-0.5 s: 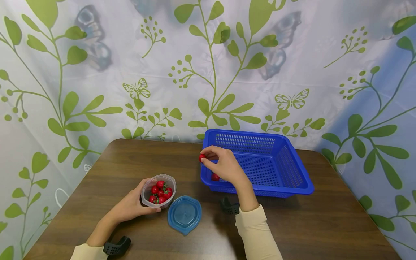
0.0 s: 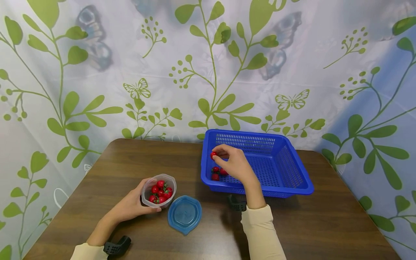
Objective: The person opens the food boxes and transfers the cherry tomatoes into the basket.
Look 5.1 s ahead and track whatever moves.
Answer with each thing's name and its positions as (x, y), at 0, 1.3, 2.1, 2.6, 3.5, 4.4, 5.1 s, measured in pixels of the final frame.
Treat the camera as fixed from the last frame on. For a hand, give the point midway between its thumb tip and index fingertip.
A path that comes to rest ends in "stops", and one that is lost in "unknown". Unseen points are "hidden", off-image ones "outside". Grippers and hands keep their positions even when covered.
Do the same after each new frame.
red cherry tomato: (213, 155) (229, 159) hidden hidden hidden hidden hidden
right hand: (216, 156) (232, 159) (225, 157) (212, 156) (188, 163) (166, 179) (165, 182)

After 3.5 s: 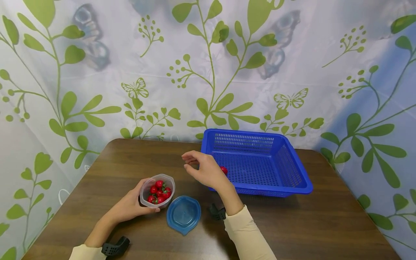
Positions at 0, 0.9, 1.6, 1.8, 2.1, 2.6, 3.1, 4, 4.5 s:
right hand: (186, 163) (164, 179) (164, 182) (164, 183) (161, 186) (158, 189) stops

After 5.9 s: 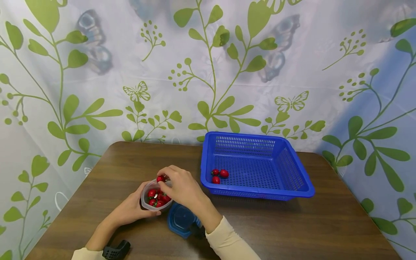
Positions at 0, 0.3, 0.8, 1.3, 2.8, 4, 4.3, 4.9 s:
red cherry tomato: (161, 179) (165, 176) (172, 171) (181, 165) (210, 154) (231, 154) (232, 155) (238, 175)
right hand: (161, 181) (165, 178) (173, 173) (183, 167) (212, 154) (233, 154) stops

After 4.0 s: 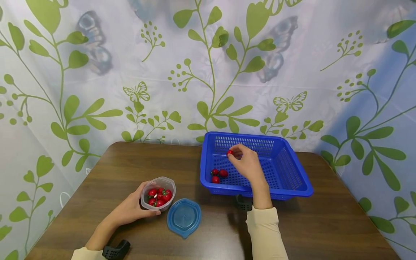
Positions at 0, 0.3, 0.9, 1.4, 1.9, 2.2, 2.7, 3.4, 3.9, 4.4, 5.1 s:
red cherry tomato: (229, 153) (231, 154) (237, 174) stops
right hand: (232, 154) (233, 155) (234, 155) (228, 153) (216, 155) (209, 157) (199, 160) (186, 168) (176, 177) (168, 187) (162, 196)

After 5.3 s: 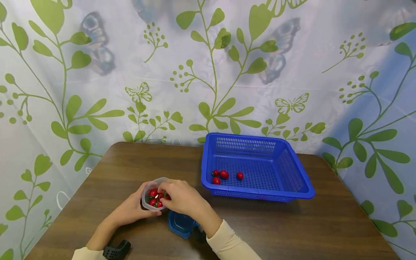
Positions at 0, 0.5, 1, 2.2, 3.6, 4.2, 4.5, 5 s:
red cherry tomato: hidden hidden hidden hidden (166, 196) (170, 186) (173, 182) (179, 176)
right hand: (163, 198) (162, 198) (163, 198) (165, 199) (164, 191) (168, 180) (171, 176) (178, 170)

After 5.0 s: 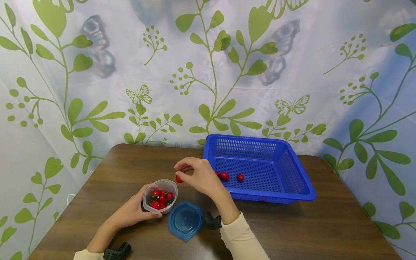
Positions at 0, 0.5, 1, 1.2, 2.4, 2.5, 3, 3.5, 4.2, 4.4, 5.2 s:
red cherry tomato: (179, 178) (189, 173) (199, 169) (204, 167) (229, 163) (230, 163) (237, 163) (241, 170) stops
right hand: (178, 173) (189, 167) (200, 162) (205, 161) (230, 155) (232, 155) (239, 155) (239, 155) (234, 156) (229, 157) (209, 163)

